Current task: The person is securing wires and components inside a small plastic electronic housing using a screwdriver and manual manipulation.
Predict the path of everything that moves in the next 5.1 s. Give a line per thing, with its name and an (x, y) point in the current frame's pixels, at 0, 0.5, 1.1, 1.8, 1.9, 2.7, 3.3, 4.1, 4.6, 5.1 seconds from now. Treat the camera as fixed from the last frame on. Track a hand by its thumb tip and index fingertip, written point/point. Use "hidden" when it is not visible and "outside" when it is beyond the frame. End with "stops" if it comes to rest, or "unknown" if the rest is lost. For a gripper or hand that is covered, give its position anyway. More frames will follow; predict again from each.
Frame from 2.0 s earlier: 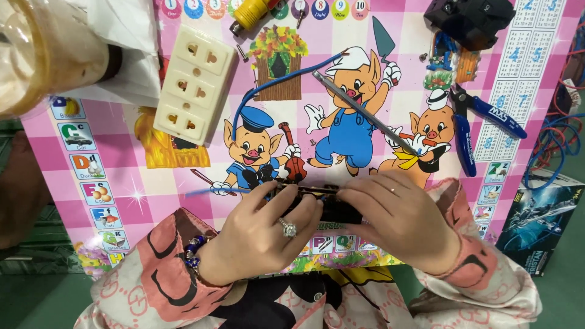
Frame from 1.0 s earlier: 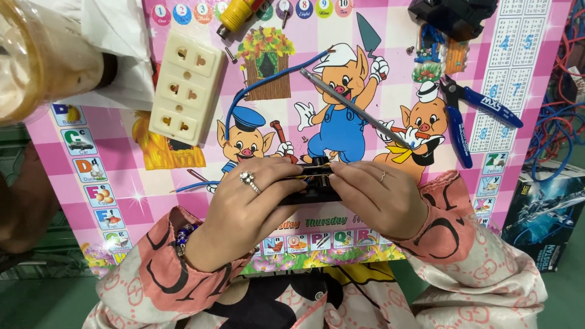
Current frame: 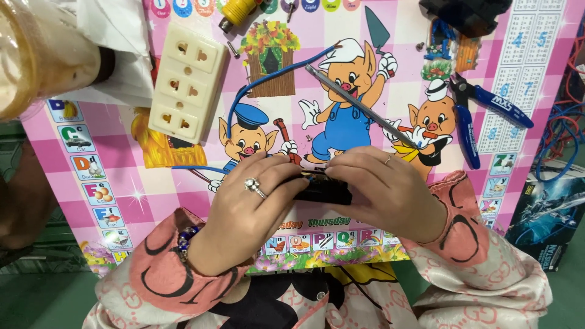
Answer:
black plastic socket housing with brass contacts and attached blue wire: (313, 186) (310, 189) (309, 190) (310, 191) (309, 190) (317, 251) (323, 251) (326, 247) (315, 195) (309, 184)
left hand: (298, 195)/(303, 178) (302, 202)/(308, 189) (305, 204)/(308, 191) (307, 204)/(308, 192) (307, 203)/(308, 194) (317, 269)/(317, 284) (312, 289)/(315, 288) (319, 269)/(311, 275) (309, 213)/(308, 207) (304, 181)/(304, 188)
right hand: (332, 200)/(331, 168) (330, 193)/(320, 177) (328, 195)/(319, 181) (330, 196)/(319, 183) (331, 196)/(319, 184) (360, 279)/(358, 280) (362, 288)/(359, 285) (356, 260)/(358, 287) (335, 203)/(337, 201) (318, 177)/(313, 176)

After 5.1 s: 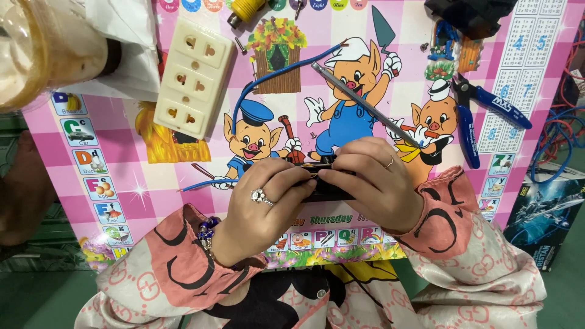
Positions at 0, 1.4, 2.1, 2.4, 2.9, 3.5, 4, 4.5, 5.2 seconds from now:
black plastic socket housing with brass contacts and attached blue wire: (315, 179) (337, 151) (331, 152) stops
left hand: (311, 176)/(310, 183) (331, 151)/(328, 152) (325, 157)/(326, 151) (325, 158)/(324, 156) (326, 152)/(324, 153) (328, 161)/(327, 153) (327, 159)/(326, 152) (335, 162)/(322, 151) (337, 165)/(327, 152)
right hand: (324, 173)/(320, 171) (330, 147)/(335, 136) (325, 144)/(336, 143) (329, 145)/(336, 147) (329, 143)/(337, 142) (331, 142)/(334, 145) (336, 148)/(335, 144) (326, 144)/(336, 138) (331, 139)/(338, 141)

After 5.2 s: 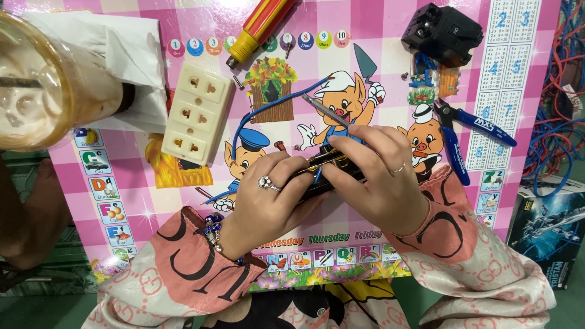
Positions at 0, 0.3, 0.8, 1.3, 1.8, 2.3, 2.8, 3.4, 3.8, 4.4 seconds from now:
right hand: (318, 163)/(325, 164) (318, 163)/(323, 167) (321, 165)/(327, 163) (326, 185)/(330, 167) (333, 184)/(330, 167) (331, 177)/(330, 165) (335, 158)/(330, 160) (334, 183)/(335, 161) (333, 177)/(334, 162) (338, 211)/(334, 168)

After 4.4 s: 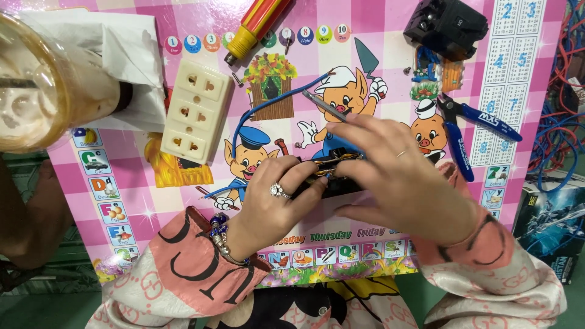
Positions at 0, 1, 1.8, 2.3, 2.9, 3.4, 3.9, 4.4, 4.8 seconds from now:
black plastic socket housing with brass contacts and attached blue wire: (325, 175) (324, 177) (321, 180) (327, 176) (333, 173) (334, 176) (333, 176) (316, 182) (315, 183)
left hand: (321, 185)/(322, 179) (316, 188)/(320, 177) (331, 209)/(312, 179) (307, 201)/(285, 159) (307, 203)/(278, 166) (291, 192)/(284, 190) (306, 211)/(287, 172) (309, 190)/(317, 186) (316, 191)/(314, 187)
right hand: (340, 211)/(337, 168) (330, 185)/(329, 170) (319, 182)/(332, 171) (335, 184)/(352, 169) (342, 176)/(362, 166) (336, 180)/(361, 167) (340, 177)/(357, 169) (327, 181)/(327, 171) (322, 179)/(331, 180)

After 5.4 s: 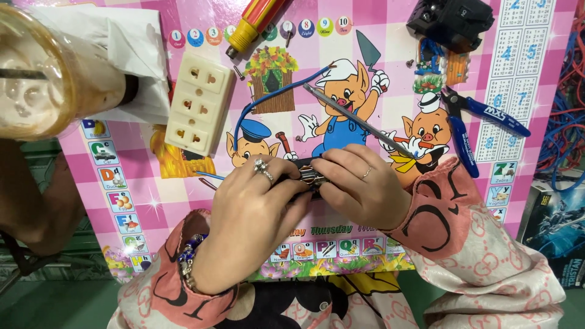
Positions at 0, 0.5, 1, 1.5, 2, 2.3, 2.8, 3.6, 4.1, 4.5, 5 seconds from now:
black plastic socket housing with brass contacts and attached blue wire: (310, 177) (318, 180) (319, 182) (316, 181) (311, 184) (310, 185) (309, 183) (317, 181) (316, 181) (317, 182) (322, 196)
left hand: (305, 196)/(303, 185) (312, 189)/(310, 183) (312, 190)/(312, 181) (315, 190)/(316, 183) (311, 186)/(312, 186) (310, 187)/(311, 185) (309, 184)/(312, 183) (310, 195)/(311, 183) (310, 195)/(310, 185) (309, 194)/(309, 187) (311, 207)/(315, 197)
right hand: (319, 187)/(321, 182) (320, 184)/(320, 178) (321, 185)/(325, 174) (315, 183)/(324, 185) (314, 178)/(323, 178) (312, 178)/(319, 177) (322, 169)/(317, 174) (333, 187)/(324, 170) (328, 193)/(324, 173) (322, 199)/(332, 177) (336, 138)/(335, 123)

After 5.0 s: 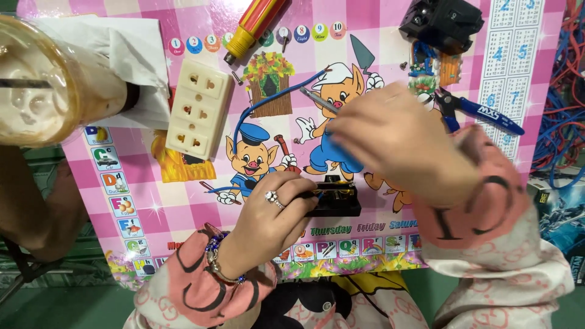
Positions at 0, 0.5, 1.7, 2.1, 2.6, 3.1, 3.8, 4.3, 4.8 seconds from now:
black plastic socket housing with brass contacts and attached blue wire: (322, 197) (319, 195) (320, 193) (327, 198) (328, 190) stops
left hand: (312, 208)/(315, 199) (309, 209)/(311, 196) (312, 194)/(315, 194) (318, 200)/(319, 207) (323, 189)/(317, 199) (327, 186)/(322, 193) stops
right hand: (335, 140)/(333, 125) (312, 159)/(309, 150) (327, 192)/(323, 197) (336, 194)/(328, 200) (338, 187)/(337, 180) (338, 184)/(337, 179) (333, 180)/(341, 178) (343, 187)/(343, 180) (341, 171)/(336, 172)

